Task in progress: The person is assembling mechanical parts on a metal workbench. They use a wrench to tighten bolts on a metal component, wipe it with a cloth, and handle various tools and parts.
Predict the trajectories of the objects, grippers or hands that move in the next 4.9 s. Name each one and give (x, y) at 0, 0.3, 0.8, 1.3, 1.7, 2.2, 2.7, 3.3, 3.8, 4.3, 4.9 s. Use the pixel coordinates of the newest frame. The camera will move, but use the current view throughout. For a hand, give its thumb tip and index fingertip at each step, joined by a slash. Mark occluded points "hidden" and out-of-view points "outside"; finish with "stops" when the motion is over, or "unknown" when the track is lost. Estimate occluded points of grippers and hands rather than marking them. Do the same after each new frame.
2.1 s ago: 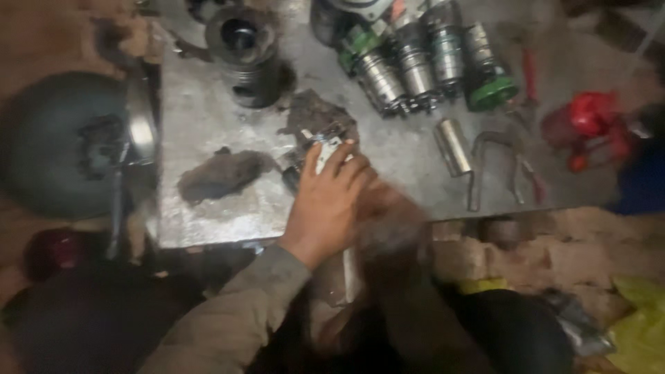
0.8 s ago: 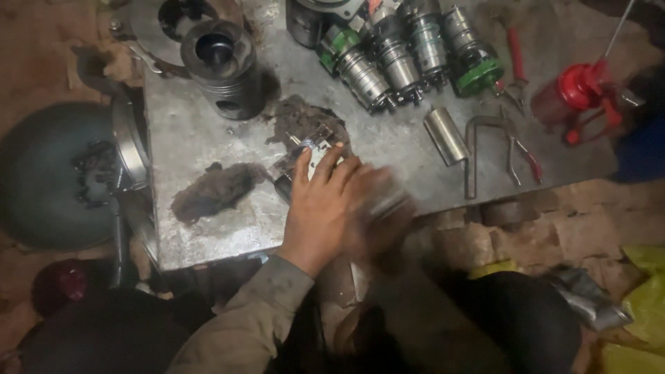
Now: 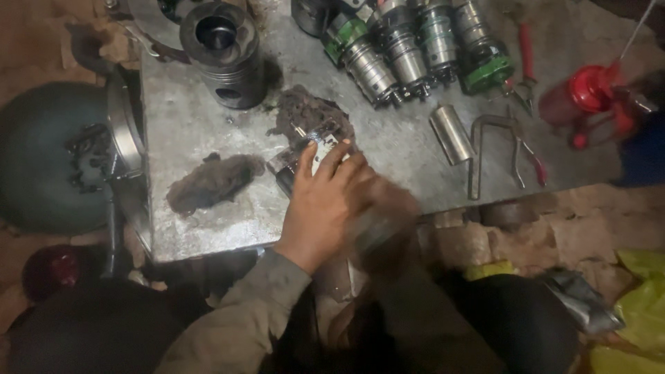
offset ring wrench: (376, 223) (457, 151) (472, 153) (454, 156) (408, 149) (364, 181) (420, 164) (492, 165) (446, 149) (387, 176) (426, 151)
square metal pump block: (315, 166) (317, 163) (314, 169) (331, 181) (325, 179) (315, 191) (320, 194) (366, 170) (372, 163) (305, 197) (287, 195)
crumpled dirty rag: (309, 113) (309, 113) (309, 113) (309, 113) (309, 113) (309, 113) (309, 113) (309, 113) (309, 113) (294, 125) (273, 130)
left hand: (374, 210)/(371, 176) (372, 202)/(370, 169) (376, 214)/(363, 170) (341, 245)/(314, 155) (328, 210)/(288, 140) (273, 192)/(262, 178) (323, 140)/(291, 131) (373, 108)/(367, 108) (384, 109)/(367, 104) (310, 139)/(291, 137) (345, 228)/(342, 201)
right hand: (392, 192)/(374, 199) (486, 145)/(436, 160) (521, 128)/(465, 154) (490, 128)/(448, 156) (406, 133)/(398, 156) (341, 172)/(357, 174) (417, 138)/(402, 157) (537, 142)/(495, 153) (446, 139)/(435, 152) (385, 165)/(374, 178) (459, 128)/(420, 140)

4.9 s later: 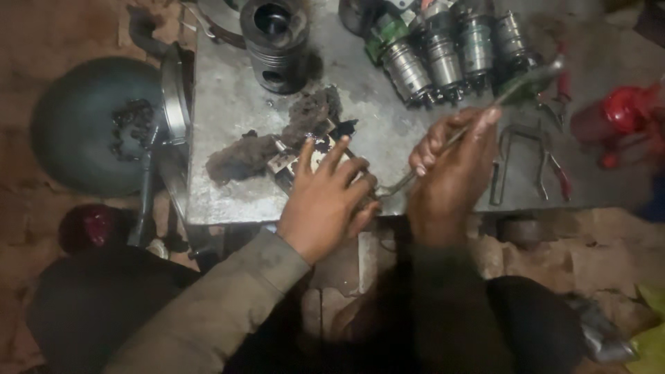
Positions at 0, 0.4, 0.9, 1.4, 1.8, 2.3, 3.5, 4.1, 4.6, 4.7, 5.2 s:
offset ring wrench: (459, 135) (456, 142) stops
left hand: (369, 207)/(369, 180) (358, 202)/(373, 183) (357, 203)/(374, 182) (354, 206)/(373, 181) (357, 200)/(374, 180) (358, 197)/(367, 182) (360, 198)/(380, 176) (362, 197)/(383, 171) (359, 199)/(374, 176) (361, 198)/(380, 170) (359, 198)/(375, 174)
right hand: (495, 114)/(455, 125) (483, 113)/(450, 127) (478, 114)/(446, 132) (479, 116)/(447, 133) (480, 116)/(447, 133) (481, 115)/(448, 133) stops

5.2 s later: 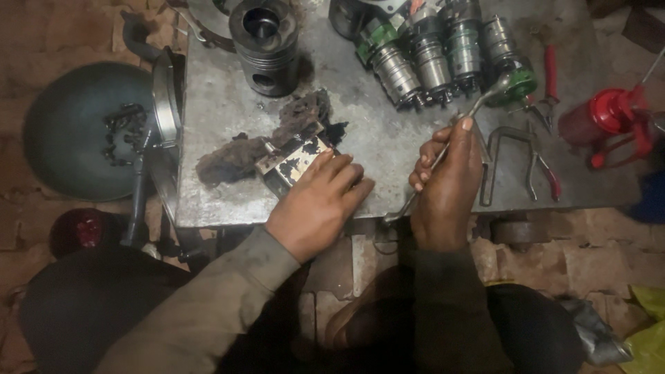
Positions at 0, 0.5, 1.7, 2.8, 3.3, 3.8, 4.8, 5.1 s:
offset ring wrench: (445, 151) (445, 151) (435, 146) (423, 148) (348, 225) (445, 155) (389, 182) (420, 167)
left hand: (351, 204)/(366, 180) (349, 207)/(360, 190) (365, 207)/(343, 146) (358, 206)/(347, 167) (355, 204)/(357, 164) (372, 212)/(353, 173) (357, 204)/(363, 173) (364, 203)/(354, 172)
right hand: (474, 121)/(441, 138) (471, 122)/(440, 138) (469, 124)/(435, 132) (455, 132)/(411, 148) (372, 214)/(356, 210) (488, 126)/(448, 142) (387, 177)/(376, 178) (467, 132)/(433, 147)

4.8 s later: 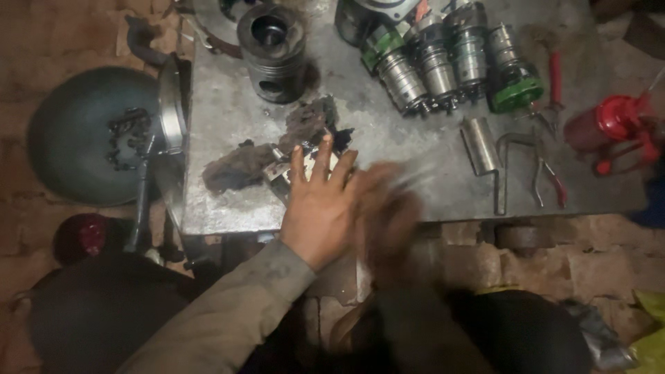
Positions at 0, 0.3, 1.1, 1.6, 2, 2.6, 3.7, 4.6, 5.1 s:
offset ring wrench: (395, 187) (424, 171) (453, 160) (427, 170) (344, 222) (394, 183) (449, 153) (388, 222) (447, 154)
left hand: (362, 209)/(368, 178) (369, 208)/(359, 177) (368, 211)/(358, 175) (367, 205)/(357, 172) (361, 205)/(361, 174) (354, 199)/(360, 170) (370, 211)/(360, 174) (366, 196)/(356, 170) (362, 203)/(362, 174)
right hand: (393, 183)/(381, 183) (471, 137)/(437, 152) (470, 154)/(427, 163) (469, 143)/(432, 160) (380, 173)/(373, 170) (412, 175)/(385, 187) (468, 137)/(426, 157) (381, 186)/(375, 203) (460, 107)/(450, 137)

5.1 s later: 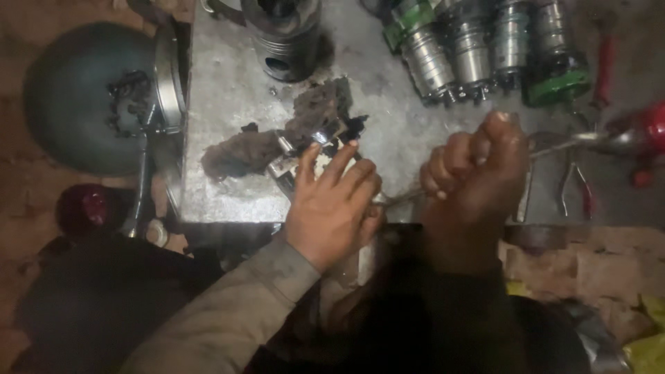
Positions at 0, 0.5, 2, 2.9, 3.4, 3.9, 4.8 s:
offset ring wrench: (483, 166) (487, 149) (428, 228) (419, 218) (427, 239) (450, 213) (596, 243)
square metal pump block: (320, 166) (323, 172) (325, 189) (324, 192) (327, 188) (333, 185) (395, 168)
left hand: (375, 207)/(377, 175) (382, 202)/(380, 175) (341, 241)/(330, 172) (341, 238)/(332, 177) (341, 236)/(334, 180) (345, 241)/(333, 172) (372, 205)/(392, 143)
right hand: (508, 109)/(491, 146) (497, 92)/(492, 133) (455, 165)/(426, 216) (409, 166)/(393, 219) (436, 178)/(415, 221) (452, 161)/(434, 208) (628, 186)/(579, 225)

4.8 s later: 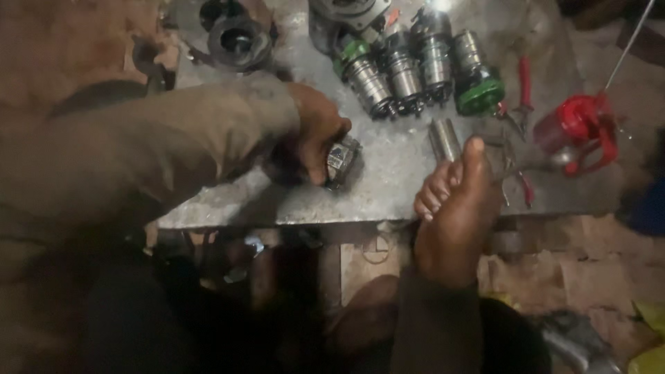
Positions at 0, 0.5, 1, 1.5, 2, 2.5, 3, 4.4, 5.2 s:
offset ring wrench: (473, 189) (461, 185) (442, 177) (447, 166) (417, 161) (406, 153) (411, 156) (338, 211) (383, 164)
square metal pump block: (335, 161) (329, 156) (314, 187) (320, 166) (307, 173) (307, 170) (301, 168) (308, 180) (309, 164)
oblong dirty rag: (217, 165) (217, 165) (217, 165) (217, 165) (217, 165) (217, 165) (217, 165) (217, 165) (141, 132)
left hand: (314, 190)/(334, 143) (302, 165)/(348, 121) (300, 196)/(338, 161) (334, 197)/(342, 136) (329, 209)/(320, 147) (329, 204)/(319, 149) (326, 200)/(317, 150) (298, 235)/(283, 162) (134, 130)/(129, 138)
right hand: (481, 140)/(460, 178) (469, 139)/(453, 178) (462, 130)/(439, 165) (466, 124)/(440, 158) (437, 115)/(410, 153) (430, 103)/(402, 143) (426, 107)/(405, 131) (332, 167)/(321, 205) (365, 150)/(370, 135)

